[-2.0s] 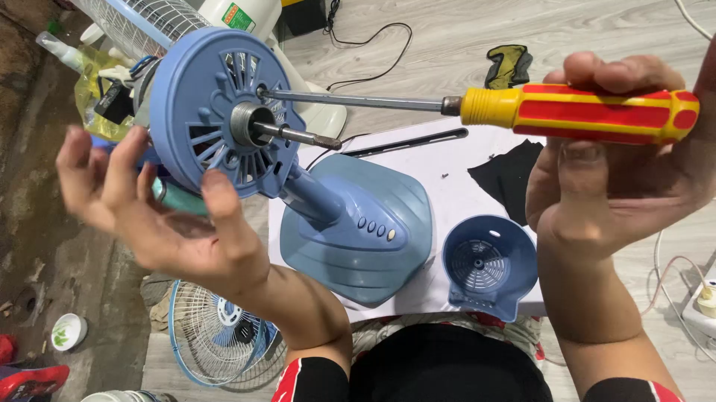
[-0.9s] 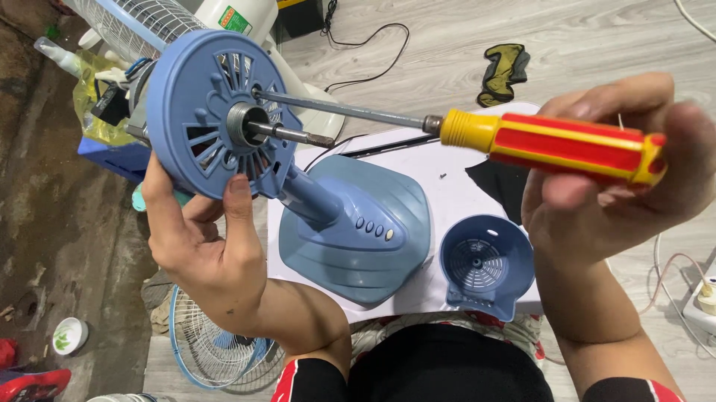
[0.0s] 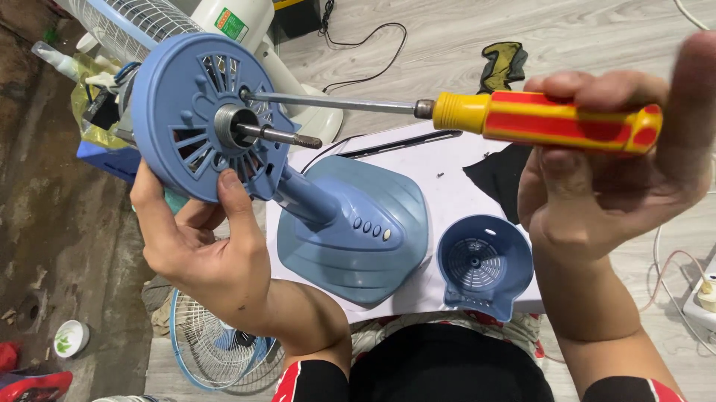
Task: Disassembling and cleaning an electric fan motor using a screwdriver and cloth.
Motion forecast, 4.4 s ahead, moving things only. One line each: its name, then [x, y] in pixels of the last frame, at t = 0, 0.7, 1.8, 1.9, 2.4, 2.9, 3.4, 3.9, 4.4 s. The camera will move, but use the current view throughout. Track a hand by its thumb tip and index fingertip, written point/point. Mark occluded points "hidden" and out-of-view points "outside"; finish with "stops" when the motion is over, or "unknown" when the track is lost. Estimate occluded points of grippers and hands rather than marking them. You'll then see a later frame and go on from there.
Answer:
red and yellow screwdriver: [453, 112] [461, 123] [464, 121] [469, 106] [471, 105] [474, 111] [474, 104] [471, 111] [468, 111]
round blue slotted motor cover plate: [213, 119] [219, 119] [223, 121] [223, 120] [225, 120] [232, 123] [224, 118] stops
small metal screw: [245, 95] [253, 96] [257, 98] [258, 97] [259, 95] [262, 97] [258, 94] stops
left hand: [227, 179]/[159, 146] [234, 181]/[169, 147] [236, 184]/[171, 149] [239, 183]/[172, 150] [242, 183]/[178, 148] [253, 185]/[189, 154] [235, 183]/[175, 149] stops
right hand: [560, 186]/[633, 105] [558, 187]/[625, 107] [564, 180]/[625, 99] [575, 181]/[631, 101] [572, 181]/[628, 102] [581, 174]/[630, 97] [585, 181]/[630, 104] [587, 179]/[630, 104] [592, 173]/[632, 96]

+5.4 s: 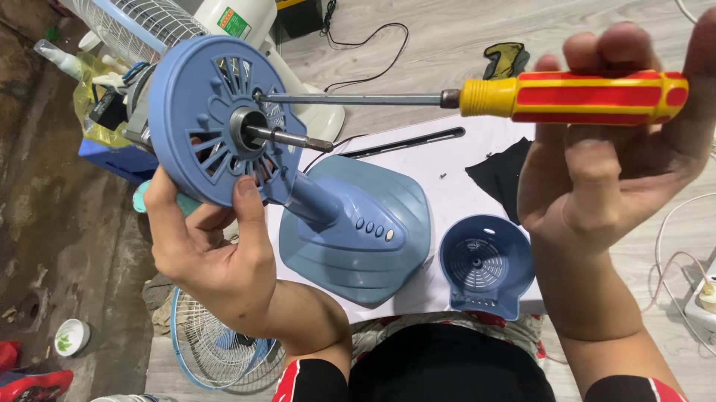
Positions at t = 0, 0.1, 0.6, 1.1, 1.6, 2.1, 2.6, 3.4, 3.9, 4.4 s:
red and yellow screwdriver: [477, 98] [478, 100] [482, 99] [480, 111] [473, 112] [477, 99] [520, 113] [598, 131] [571, 157] [553, 175]
round blue slotted motor cover plate: [226, 121] [228, 122] [232, 122] [227, 123] [225, 120] [231, 121] [235, 124] [291, 133] [449, 140] [460, 155]
small metal screw: [258, 96] [260, 96] [265, 97] [261, 98] [257, 95] [262, 95] [274, 98] [331, 109] hidden hidden
left hand: [246, 184]/[181, 152] [247, 184]/[186, 155] [252, 183]/[189, 152] [244, 188]/[184, 154] [238, 185]/[177, 153] [249, 184]/[190, 152] [254, 192]/[191, 165] [305, 196]/[254, 165] [441, 187]/[439, 131] [445, 180]/[459, 153]
right hand: [600, 172]/[630, 93] [600, 173]/[628, 96] [604, 176]/[626, 102] [610, 179]/[631, 107] [613, 178]/[629, 104] [622, 171]/[632, 98] [658, 170]/[667, 99] outside/[712, 114] unknown

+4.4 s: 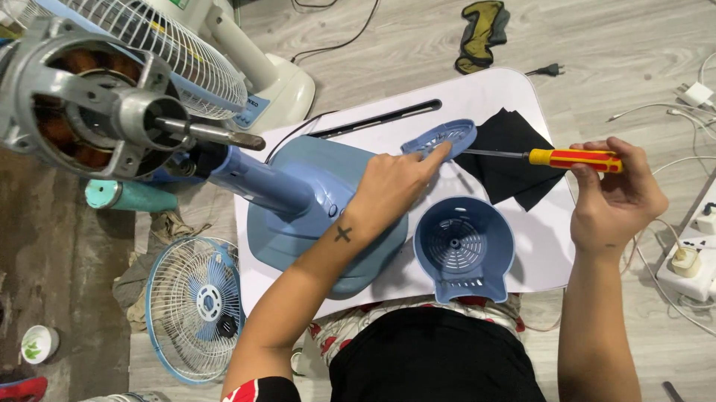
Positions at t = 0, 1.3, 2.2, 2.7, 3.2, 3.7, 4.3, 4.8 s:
red and yellow screwdriver: [540, 157] [571, 180] [523, 209] [527, 210] [522, 217] stops
round blue slotted motor cover plate: [443, 140] [388, 109] [380, 116] [386, 121] stops
blue cup-shaped motor housing: [463, 248] [463, 248] [463, 248] [463, 248] [463, 248] [476, 259] [197, 313] [157, 330]
blue fan stand with motor: [266, 186] [266, 186] [266, 186] [266, 186] [283, 187] [278, 178] stops
left hand: [427, 166]/[441, 137] [377, 132]/[385, 113] [388, 147]/[390, 135] [207, 221]/[189, 199] [246, 167]/[246, 149] [350, 291]/[323, 253] [178, 365]/[145, 309] [162, 316]/[109, 330]
right hand: [573, 161]/[605, 138] [623, 187]/[655, 183] [549, 228]/[557, 214] [542, 230]/[547, 207] [507, 319]/[553, 242] [465, 317]/[504, 245] [382, 372]/[365, 350] outside

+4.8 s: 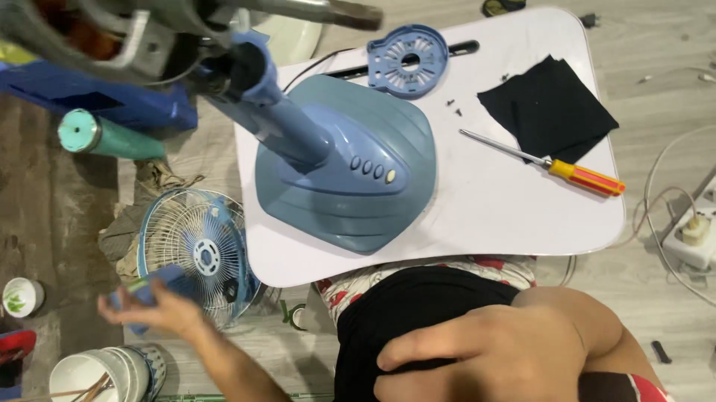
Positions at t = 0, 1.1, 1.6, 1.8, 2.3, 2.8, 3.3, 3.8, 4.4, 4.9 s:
red and yellow screwdriver: [554, 166] [548, 166] [546, 167] [544, 169] [542, 176] [485, 195] [470, 163] [479, 142] [487, 138] [487, 133]
blue cup-shaped motor housing: [154, 293] [150, 277] stops
blue fan stand with motor: [282, 125] [265, 129] [271, 129] [289, 124] [319, 115] [311, 110] [311, 108] [312, 108] [309, 106] [308, 104]
left hand: [158, 278]/[102, 295] [295, 116]/[221, 95] [314, 141]/[254, 81] [331, 149]/[295, 85] [355, 154]/[341, 77] [341, 113]/[275, 68] [339, 115]/[282, 86] [334, 114]/[289, 92] [334, 112]/[281, 87] [334, 113]/[272, 82]
right hand: outside [542, 189]/[551, 157] [546, 188]/[555, 156] [553, 188]/[554, 159] [561, 187]/[555, 169] [510, 215]/[476, 176] [495, 192]/[464, 141] [480, 151]/[489, 202] [494, 149]/[548, 147] [517, 144]/[480, 103]

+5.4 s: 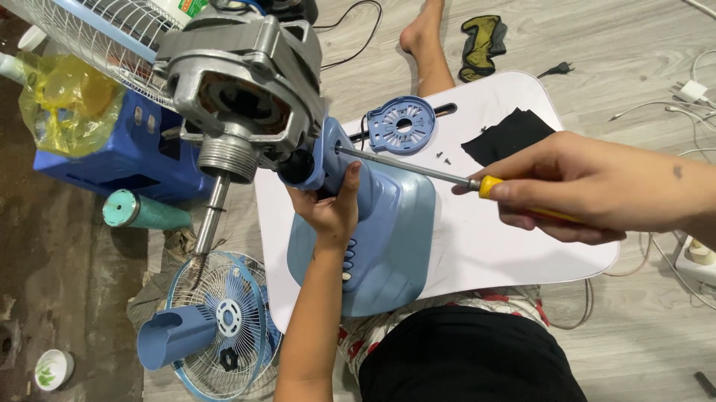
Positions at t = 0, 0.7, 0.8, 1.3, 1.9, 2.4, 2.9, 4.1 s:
red and yellow screwdriver: [483, 186] [487, 171] [492, 170] [491, 170] [492, 178] [493, 174] [497, 182] [498, 176]
right hand: [501, 192]/[470, 200] [526, 191]/[482, 162] [547, 166]/[481, 145] [526, 188]/[490, 159] [510, 186]/[485, 195] [512, 199]/[476, 161] [524, 180]/[479, 168] [688, 214]/[607, 192]

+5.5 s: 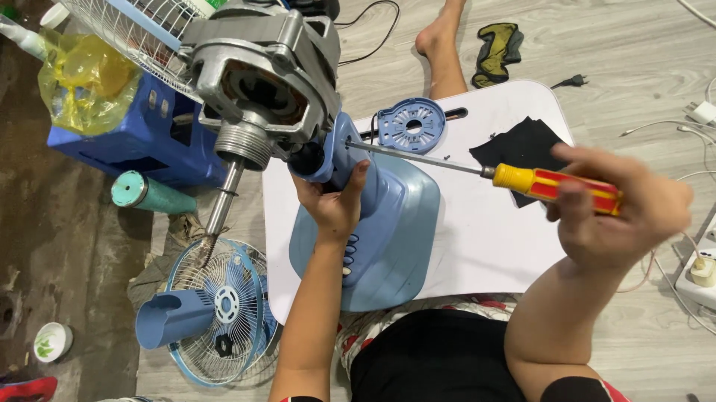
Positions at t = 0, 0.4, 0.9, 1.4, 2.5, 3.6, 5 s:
red and yellow screwdriver: [497, 175] [496, 167] [496, 175] [498, 162] [501, 164] [490, 190] [501, 182]
right hand: [551, 181]/[565, 155] [545, 176]/[541, 157] [523, 194]/[539, 174] [533, 190]/[516, 162] [542, 171]/[505, 150] [503, 216]/[481, 180] [533, 202]/[519, 159]

